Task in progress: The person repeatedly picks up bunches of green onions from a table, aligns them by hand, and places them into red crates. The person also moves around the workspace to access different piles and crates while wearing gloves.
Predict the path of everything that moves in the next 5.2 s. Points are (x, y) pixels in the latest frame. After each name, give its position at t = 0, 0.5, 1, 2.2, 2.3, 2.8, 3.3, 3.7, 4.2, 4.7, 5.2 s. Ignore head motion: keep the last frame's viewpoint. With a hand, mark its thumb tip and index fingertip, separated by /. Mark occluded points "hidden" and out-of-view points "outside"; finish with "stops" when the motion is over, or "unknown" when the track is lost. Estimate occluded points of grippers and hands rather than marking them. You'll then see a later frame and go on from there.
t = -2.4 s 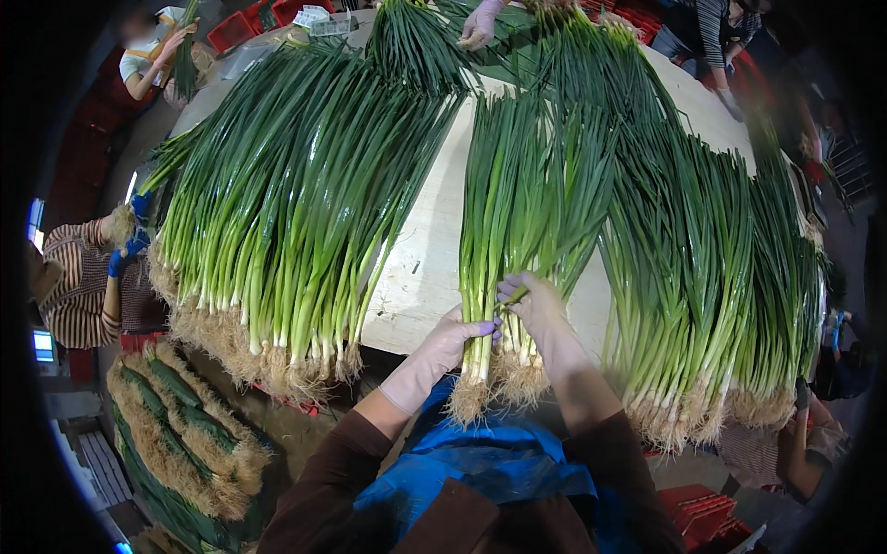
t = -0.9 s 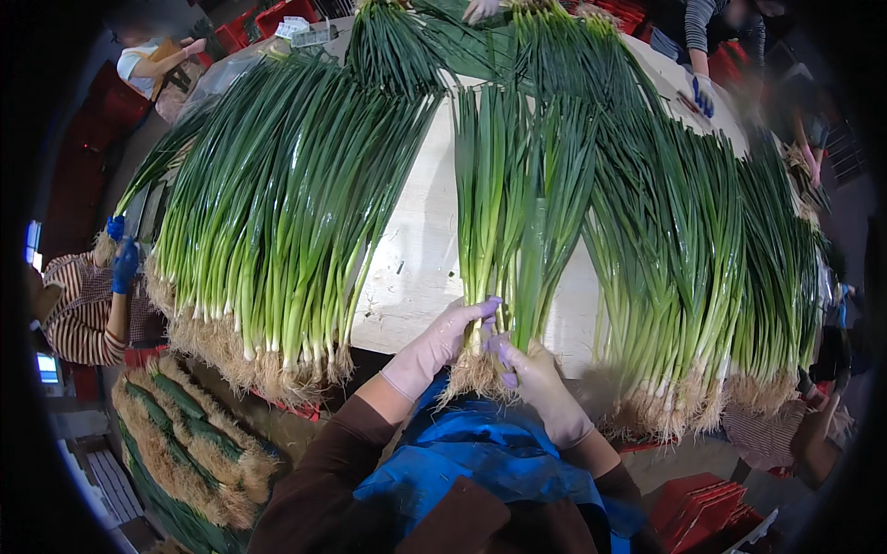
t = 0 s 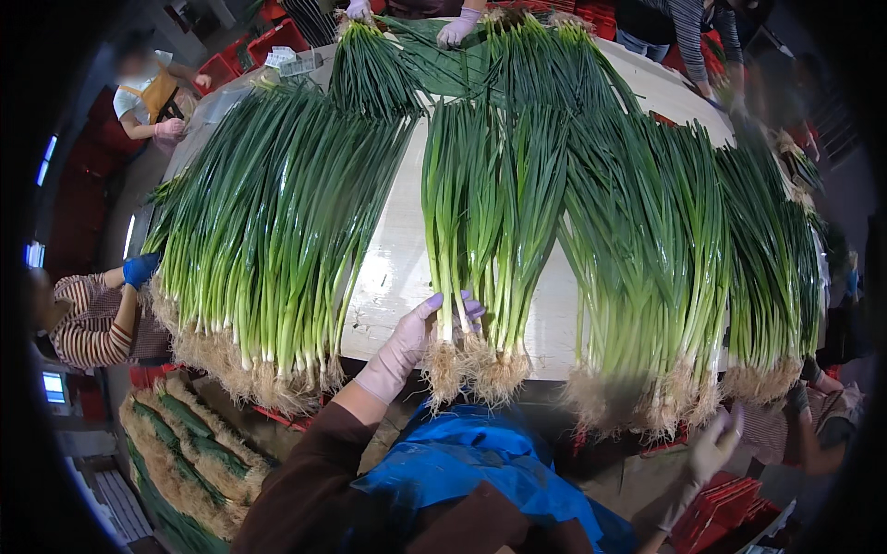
bunch of green onions: (524, 235) (499, 239) (491, 242) (525, 245) (522, 246) (522, 245) (519, 247) (509, 253) (503, 250) (497, 241) (497, 241)
small bunch of green onions: (446, 235) (443, 244) (430, 251) (452, 234) (447, 236) (421, 234) (410, 239) stops
green onion with spreading leaves: hidden hidden hidden hidden hidden hidden hidden (551, 256) (523, 260) (476, 269) (473, 270)
left hand: (443, 295)/(471, 294) (458, 307)/(464, 302) (434, 304)/(437, 291) (445, 294)/(452, 290) (438, 297)/(445, 290) (420, 299)/(398, 277) (499, 310)/(501, 301) (477, 315)/(481, 308) (492, 308)/(489, 289) (476, 306)/(489, 289) (472, 318)/(488, 305)
right hand: (709, 412)/(720, 402) (457, 330)/(462, 314) (437, 340)/(444, 331) (523, 332)/(543, 309) (519, 332)/(539, 310) (529, 328)/(562, 302) (508, 335)/(508, 316) (540, 324)/(536, 321) (512, 338)/(504, 326) (476, 371)/(472, 363) (486, 270)/(484, 269)

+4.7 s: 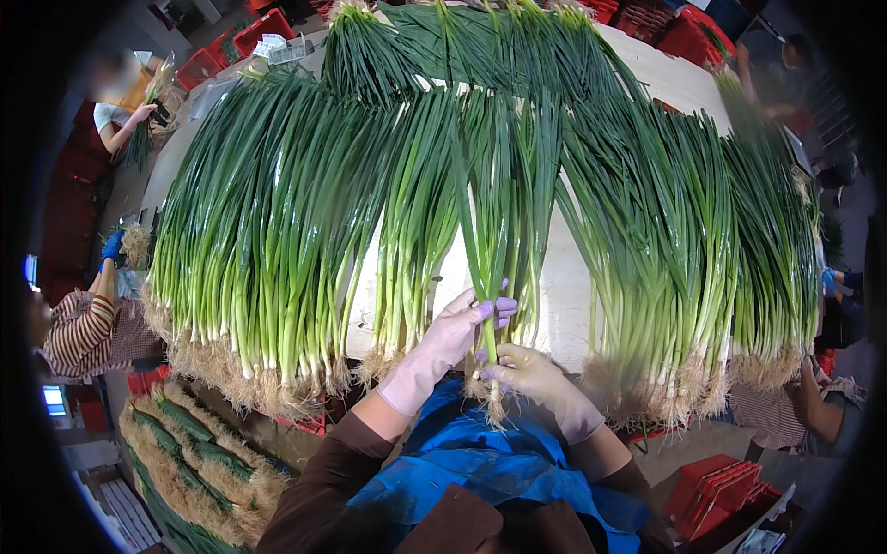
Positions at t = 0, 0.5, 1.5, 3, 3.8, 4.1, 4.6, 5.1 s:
green onion with spreading leaves: (486, 263) (485, 264) (502, 270) (519, 266) (421, 252) stops
left hand: (490, 302)/(501, 284) (487, 315)/(502, 300) (482, 336)/(500, 331) (492, 350)/(487, 346) (431, 312)/(409, 275) (490, 340)/(453, 289) (476, 318)/(477, 303) (501, 306)/(493, 299)
right hand: (490, 369)/(485, 360) (499, 265)/(496, 263) (521, 275)/(516, 271) (522, 291)/(525, 286) (607, 318)/(600, 300) (741, 396)/(745, 386) (696, 384)/(710, 359) (507, 328)/(511, 312)

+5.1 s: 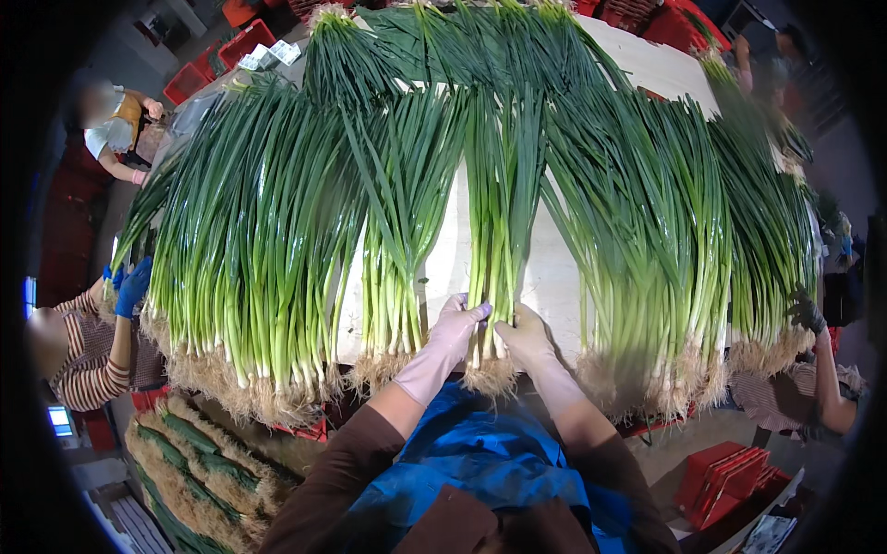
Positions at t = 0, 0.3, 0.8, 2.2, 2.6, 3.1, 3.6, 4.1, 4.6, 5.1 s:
bunch of green onions: (496, 242) (500, 245) (491, 245) (514, 242) (507, 248) (473, 247) (460, 251) (473, 262) (483, 268) (468, 262)
left hand: (489, 305)/(482, 299) (492, 305)/(496, 301) (483, 312)/(489, 304) (490, 321)/(471, 277) (489, 321)/(495, 301) (484, 314)/(488, 303) (475, 318)/(477, 315) (484, 337)/(489, 325) (484, 348)/(489, 340) (465, 366)/(465, 342)
right hand: (497, 327)/(501, 311) (545, 320)/(537, 314) (550, 318)/(546, 308) (524, 346)/(529, 342) (500, 349)/(507, 334) (500, 342)/(508, 330) (491, 329)/(488, 328) (492, 297)/(493, 295) (497, 311)/(490, 302) (457, 289)/(457, 276)

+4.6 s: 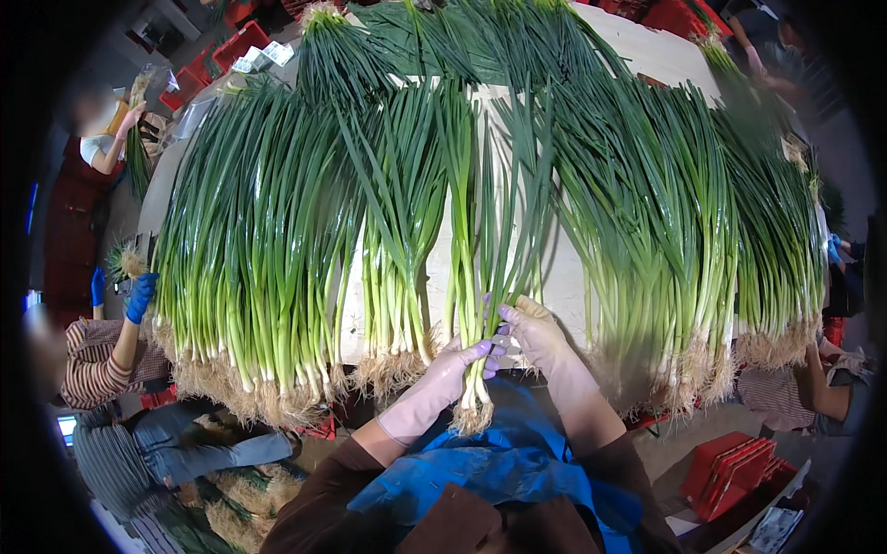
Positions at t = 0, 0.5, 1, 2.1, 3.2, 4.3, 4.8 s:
bunch of green onions: (485, 263) (469, 257) (417, 248) (411, 264) (421, 267) (389, 236) (394, 233)
left hand: (488, 345)/(492, 336) (469, 364)/(469, 339) (418, 344)/(433, 339) (391, 386)/(406, 380) (392, 383)/(402, 376) (397, 308)/(376, 274) (400, 285)/(371, 254)
right hand: (500, 307)/(493, 298) (459, 285)/(458, 272) (461, 261)/(448, 238) (609, 182)/(612, 164) (538, 237)/(531, 243) (444, 313)/(446, 315) (572, 415)/(587, 409)

